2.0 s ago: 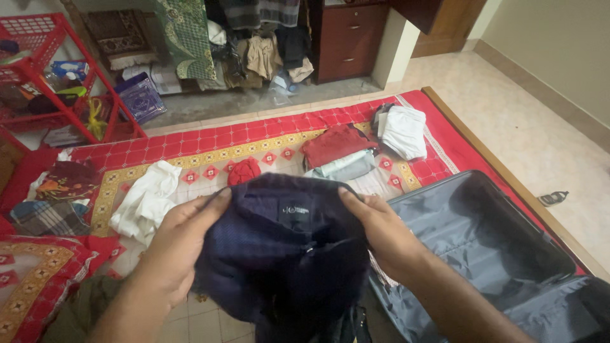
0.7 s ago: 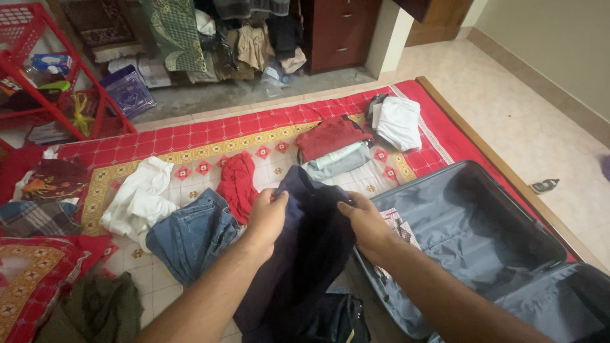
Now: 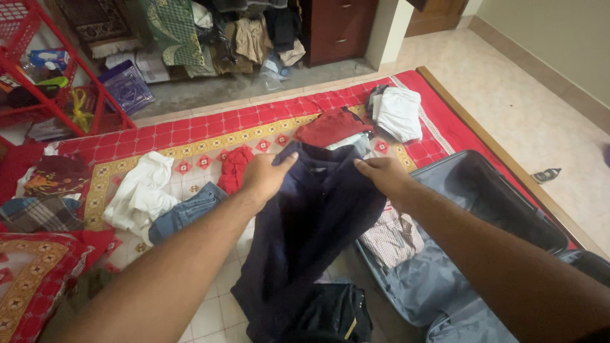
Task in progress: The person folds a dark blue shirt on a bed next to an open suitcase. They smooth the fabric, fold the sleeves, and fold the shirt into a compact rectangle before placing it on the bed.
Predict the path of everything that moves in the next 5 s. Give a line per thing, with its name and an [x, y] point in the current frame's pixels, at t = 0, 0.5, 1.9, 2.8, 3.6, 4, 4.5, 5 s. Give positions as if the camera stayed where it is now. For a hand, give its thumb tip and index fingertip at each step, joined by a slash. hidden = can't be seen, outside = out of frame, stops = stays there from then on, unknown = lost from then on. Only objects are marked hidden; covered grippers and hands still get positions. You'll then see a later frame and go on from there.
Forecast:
dark blue shirt: [305, 229] [311, 255] [311, 248] [317, 191] [321, 264] [308, 254] [315, 247] [308, 249]
left hand: [297, 158]/[286, 169] [314, 191]/[313, 197] [277, 230]/[270, 224] [255, 109]/[236, 126] [259, 281]/[251, 294] [251, 208]/[244, 211] [254, 232]/[241, 232] [253, 233]/[250, 238]
right hand: [355, 164]/[357, 172] [351, 197]/[348, 207] [380, 187]/[381, 188] [422, 100]/[426, 116] [397, 271]/[396, 285] [381, 207]/[384, 209] [386, 199]/[394, 204] [371, 217]/[369, 219]

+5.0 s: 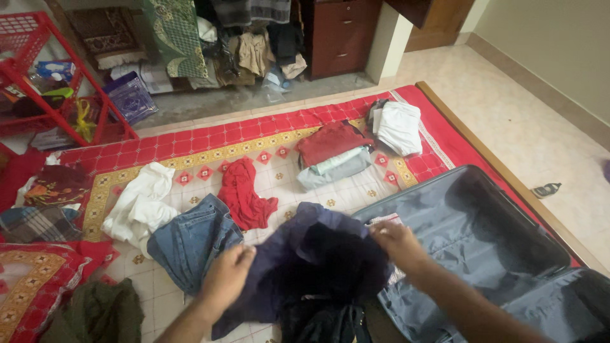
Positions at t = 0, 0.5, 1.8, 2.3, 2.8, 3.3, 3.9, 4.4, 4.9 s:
dark blue shirt: [310, 265] [311, 266] [336, 257] [291, 258] [269, 270] [273, 271] [274, 267] [286, 265] [290, 271]
left hand: [255, 248]/[252, 253] [272, 278]/[259, 294] [291, 225]/[286, 232] [253, 222]/[249, 231] [221, 244]/[218, 250] [223, 246]/[222, 251] [209, 259]/[192, 258] [215, 257]/[218, 270] [268, 245]/[278, 248]
right hand: [373, 233]/[371, 235] [355, 256]/[359, 257] [375, 247]/[379, 256] [327, 221]/[333, 230] [297, 226]/[302, 225] [306, 220]/[309, 226] [346, 200]/[348, 202] [341, 208]/[341, 218] [288, 236]/[291, 232]

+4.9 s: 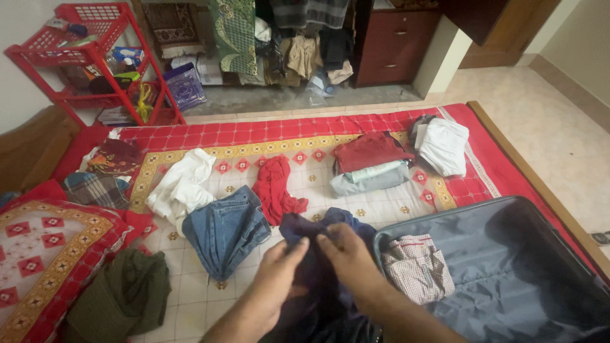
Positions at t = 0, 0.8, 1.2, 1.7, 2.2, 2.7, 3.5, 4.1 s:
dark blue shirt: [319, 272] [327, 278] [327, 278] [325, 279] [320, 282] [326, 277] [329, 278] [331, 268]
left hand: [303, 242]/[311, 247] [326, 265]/[311, 246] [328, 269]/[310, 246] [318, 261]/[308, 241] [307, 264]/[313, 250] [317, 263]/[303, 227] [308, 251]/[302, 249] [319, 295]/[303, 288]
right hand: [322, 237]/[324, 234] [326, 248]/[327, 240] [326, 252]/[327, 238] [327, 259]/[327, 230] [343, 268]/[336, 236] [335, 245]/[336, 222] [338, 243]/[338, 225] [347, 224]/[343, 209]

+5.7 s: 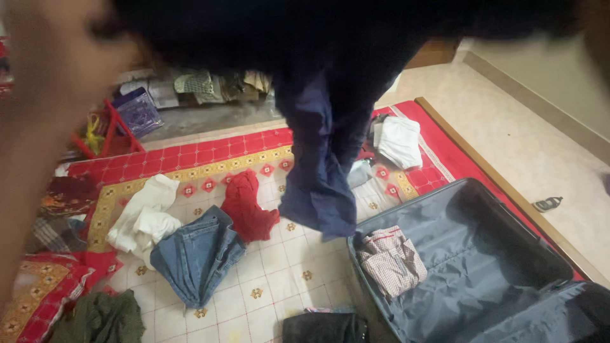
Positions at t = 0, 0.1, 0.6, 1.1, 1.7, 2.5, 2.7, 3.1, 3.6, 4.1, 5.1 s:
dark blue shirt: [329, 62] [307, 117] [315, 281] [314, 290] [282, 283] [300, 255] [333, 254] [356, 253] [343, 265] [344, 270] [352, 277]
right hand: [472, 139]/[459, 116] [474, 167]/[459, 145] [448, 306]/[422, 285] [459, 342]/[451, 339] [354, 305]/[355, 302] [437, 257]/[415, 241] [459, 270]/[433, 250] [446, 218]/[430, 199] [398, 255]/[389, 239] [400, 241]/[406, 240] [387, 194]/[391, 162]

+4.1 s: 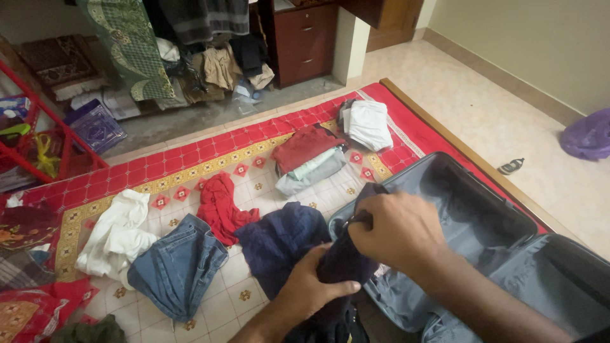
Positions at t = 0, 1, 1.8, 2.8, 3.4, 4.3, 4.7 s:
dark blue shirt: [310, 262] [321, 267] [300, 273] [306, 256] [317, 281] [295, 170] [293, 296]
left hand: [356, 288]/[343, 252] [337, 279]/[343, 278] [254, 200]/[305, 219] [216, 240]/[283, 238] [290, 255]/[292, 245] [273, 173]/[274, 167] [292, 326]/[282, 326]
right hand: [358, 227]/[365, 224] [347, 182]/[349, 149] [347, 250]/[348, 241] [352, 216]/[337, 215] [354, 249]/[344, 257] [347, 174]/[338, 159] [347, 314]/[334, 297]

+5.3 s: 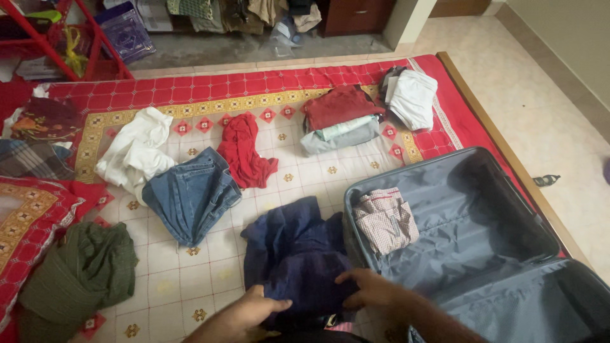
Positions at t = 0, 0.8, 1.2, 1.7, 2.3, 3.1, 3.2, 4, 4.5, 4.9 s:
dark blue shirt: [299, 262] [319, 163] [308, 198] [299, 194] [312, 143] [302, 256] [302, 253] [295, 226] stops
left hand: [289, 301]/[274, 293] [287, 134]/[287, 125] [283, 132]/[283, 128] [274, 146]/[274, 148] [284, 105]/[282, 105] [275, 298]/[265, 291] [275, 292]/[268, 285] [262, 281]/[251, 259] [269, 288]/[256, 263] [282, 296]/[270, 267]
right hand: [348, 305]/[338, 282] [374, 145]/[367, 124] [376, 144]/[368, 129] [365, 175]/[354, 154] [377, 129]/[371, 117] [353, 287]/[345, 278] [352, 279]/[346, 270] [343, 254]/[343, 235] [337, 263]/[334, 245] [342, 265]/[336, 247]

